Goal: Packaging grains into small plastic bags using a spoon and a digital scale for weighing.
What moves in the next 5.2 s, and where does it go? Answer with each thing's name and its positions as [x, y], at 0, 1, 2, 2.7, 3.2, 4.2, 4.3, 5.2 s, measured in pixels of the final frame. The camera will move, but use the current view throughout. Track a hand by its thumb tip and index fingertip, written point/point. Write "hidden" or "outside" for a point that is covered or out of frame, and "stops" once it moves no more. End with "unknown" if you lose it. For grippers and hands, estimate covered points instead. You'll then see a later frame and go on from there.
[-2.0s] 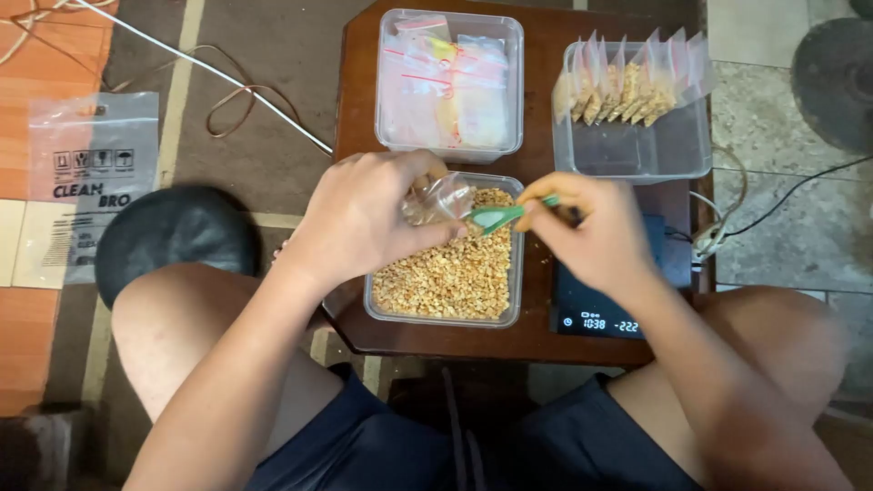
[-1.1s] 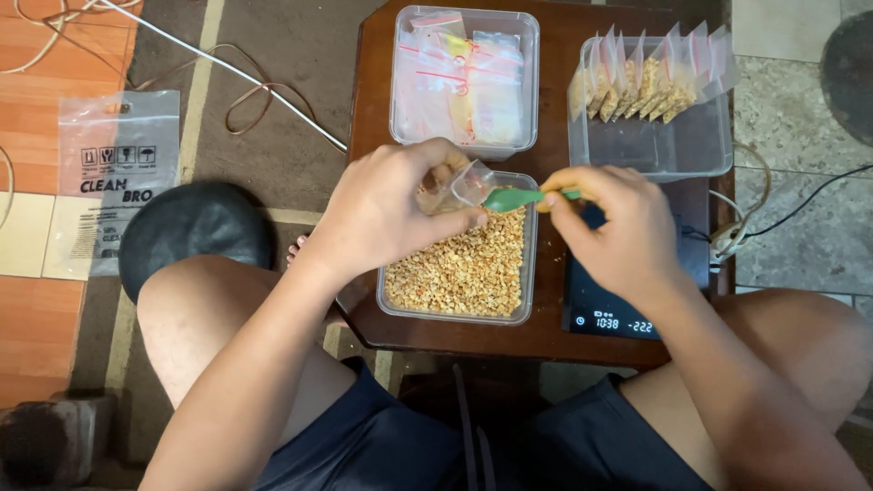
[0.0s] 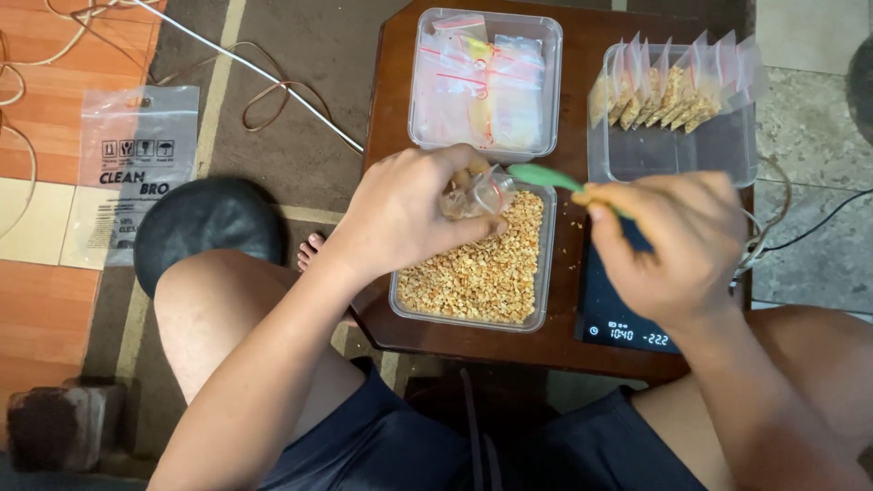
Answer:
green plastic spoon: [569, 184] [575, 177] [540, 214] [565, 189] [523, 225] [548, 205] [530, 220] [559, 184]
small clear zip bag: [475, 195] [474, 199] [461, 187] [466, 187] [461, 178] [464, 180] [465, 182] [473, 200]
left hand: [494, 228]/[485, 183] [497, 234]/[486, 189] [480, 218]/[470, 183] [491, 217]/[478, 182] [481, 207]/[471, 170] [482, 211]/[470, 174] [485, 212]/[473, 174] [496, 234]/[488, 193]
right hand: [600, 193]/[590, 193] [605, 174]/[597, 172] [560, 206]/[545, 206] [590, 188]/[582, 181] [539, 223]/[523, 221] [567, 208]/[557, 203] [547, 221]/[539, 217] [595, 194]/[583, 192]

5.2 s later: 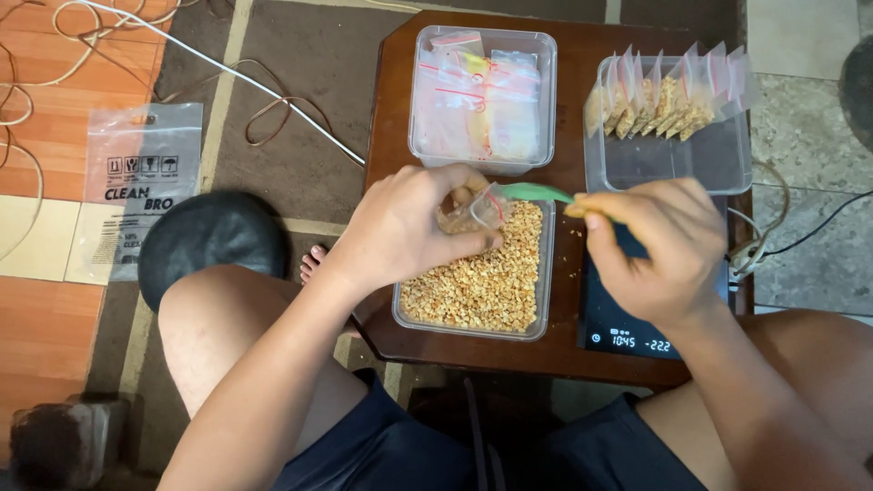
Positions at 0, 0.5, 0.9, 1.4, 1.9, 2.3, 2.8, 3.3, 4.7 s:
green plastic spoon: [557, 195] [527, 245] [575, 199] [562, 215] [527, 243] [555, 201] [528, 227] [566, 196] [557, 199]
small clear zip bag: [473, 211] [470, 199] [469, 217] [472, 203] [467, 204] [466, 214] [461, 197] [463, 204] [471, 217]
left hand: [497, 244]/[488, 204] [486, 226]/[480, 187] [487, 252]/[480, 208] [491, 230]/[485, 201] [489, 236]/[475, 191] [487, 248]/[480, 201] [485, 223]/[474, 188] [481, 237]/[476, 194] [491, 251]/[485, 217]
right hand: [592, 203]/[580, 202] [540, 241]/[534, 243] [603, 187]/[588, 187] [584, 211]/[572, 209] [544, 230]/[529, 234] [589, 201]/[575, 196] [541, 227]/[535, 223] [594, 188]/[578, 186] [588, 199]/[574, 191]

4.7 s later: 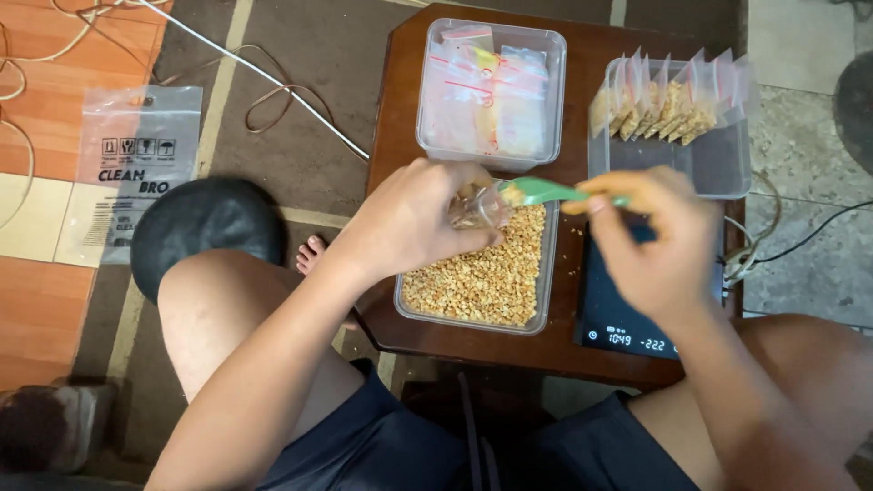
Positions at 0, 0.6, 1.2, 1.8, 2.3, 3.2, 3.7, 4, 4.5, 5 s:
green plastic spoon: [565, 194] [574, 187] [526, 231] [564, 191] [526, 226] [572, 195] [531, 218] [579, 186] [579, 192] [546, 203]
small clear zip bag: [479, 209] [471, 197] [468, 189] [478, 202] [473, 198] [480, 199] [479, 191] [477, 199] [480, 188] [471, 184]
left hand: [498, 244]/[493, 209] [478, 224]/[475, 188] [484, 222]/[477, 181] [494, 235]/[488, 194] [487, 228]/[482, 185] [496, 230]/[490, 190] [495, 225]/[488, 184] [488, 229]/[486, 187] [496, 223]/[493, 181] [489, 214]/[478, 175]
right hand: [595, 195]/[583, 187] [604, 185]/[586, 186] [544, 231]/[531, 230] [598, 194]/[584, 186] [533, 227]/[523, 225] [594, 193]/[587, 188] [539, 215]/[532, 213] [605, 185]/[588, 187] [599, 195]/[595, 192] [563, 200]/[554, 200]

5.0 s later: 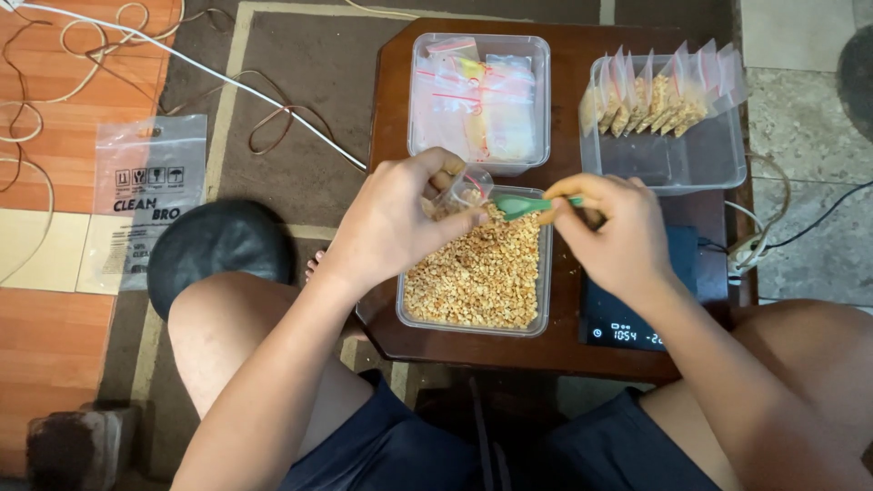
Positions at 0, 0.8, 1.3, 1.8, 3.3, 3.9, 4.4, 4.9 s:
green plastic spoon: [537, 205] [537, 206] [551, 202] [567, 184] [534, 216] [564, 195] [566, 184] [508, 212]
small clear zip bag: [460, 192] [461, 191] [465, 209] [466, 207] [469, 208] [465, 206] [469, 205] [455, 188]
left hand: [478, 220]/[467, 183] [479, 225]/[468, 186] [479, 242]/[472, 198] [487, 237]/[480, 195] [486, 239]/[483, 199] [479, 239]/[474, 193] [489, 239]/[480, 199] [480, 208]/[465, 182]
right hand: [554, 201]/[545, 201] [551, 211]/[545, 205] [580, 203]/[557, 202] [600, 185]/[586, 181] [548, 219]/[542, 214] [588, 186]/[571, 183] [602, 189]/[588, 182] [518, 219]/[503, 204]

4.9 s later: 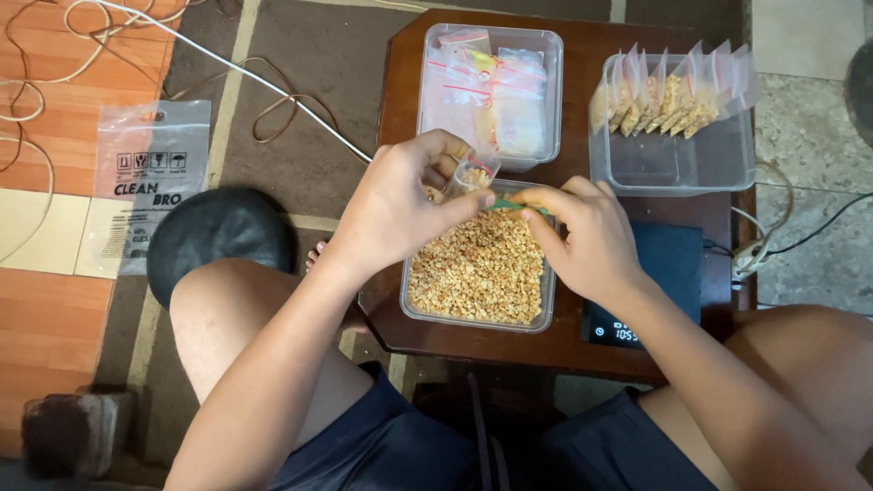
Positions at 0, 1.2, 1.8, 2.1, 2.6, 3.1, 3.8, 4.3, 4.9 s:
green plastic spoon: [518, 206] [566, 200] [537, 226] [550, 216] [555, 197] [540, 211] [567, 199] [565, 191] [524, 224]
small clear zip bag: [468, 179] [479, 192] [489, 173] [486, 174] [489, 200] [482, 189] [470, 193] [482, 202] [484, 184]
left hand: [493, 200]/[479, 173] [492, 220]/[488, 183] [511, 197]/[498, 138] [504, 197]/[498, 149] [511, 233]/[507, 179] [498, 216]/[499, 169] [491, 222]/[484, 170] [499, 236]/[499, 194] [501, 215]/[497, 160]
right hand: [528, 214]/[513, 198] [585, 200]/[575, 194] [551, 225]/[535, 225] [572, 217]/[550, 218] [592, 205]/[573, 192] [561, 217]/[553, 212] [591, 194]/[570, 189] [599, 197]/[582, 185] [532, 224]/[517, 218]

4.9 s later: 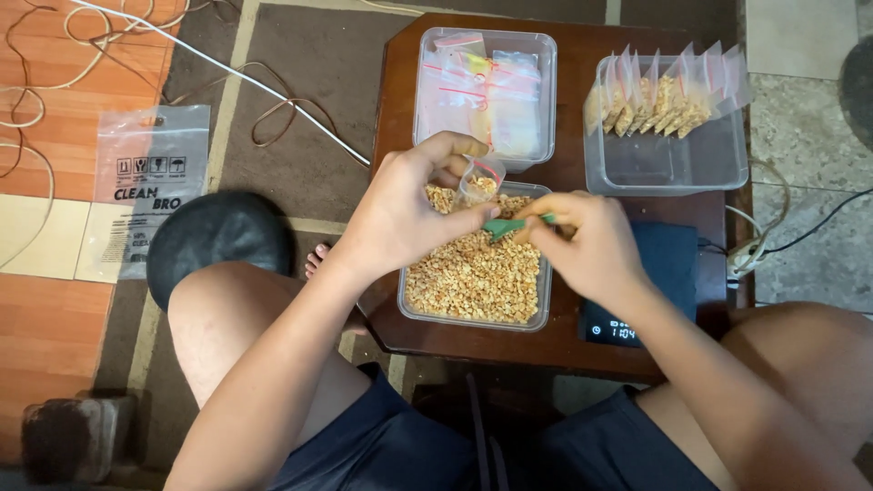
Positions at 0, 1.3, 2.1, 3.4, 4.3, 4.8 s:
green plastic spoon: [518, 224] [544, 198] hidden [507, 204] stops
small clear zip bag: [477, 184] [501, 183] [538, 219] [480, 224] [471, 228] [471, 228]
left hand: [494, 214]/[490, 160] [517, 213]/[507, 150] [546, 269]/[536, 227] [466, 237]/[481, 212] [467, 242]/[482, 219] [469, 244]/[484, 220]
right hand: [527, 224]/[512, 217] [558, 195]/[551, 184] [549, 229]/[545, 197] [509, 236]/[513, 189] [512, 229]/[501, 224] [516, 230]/[502, 223]

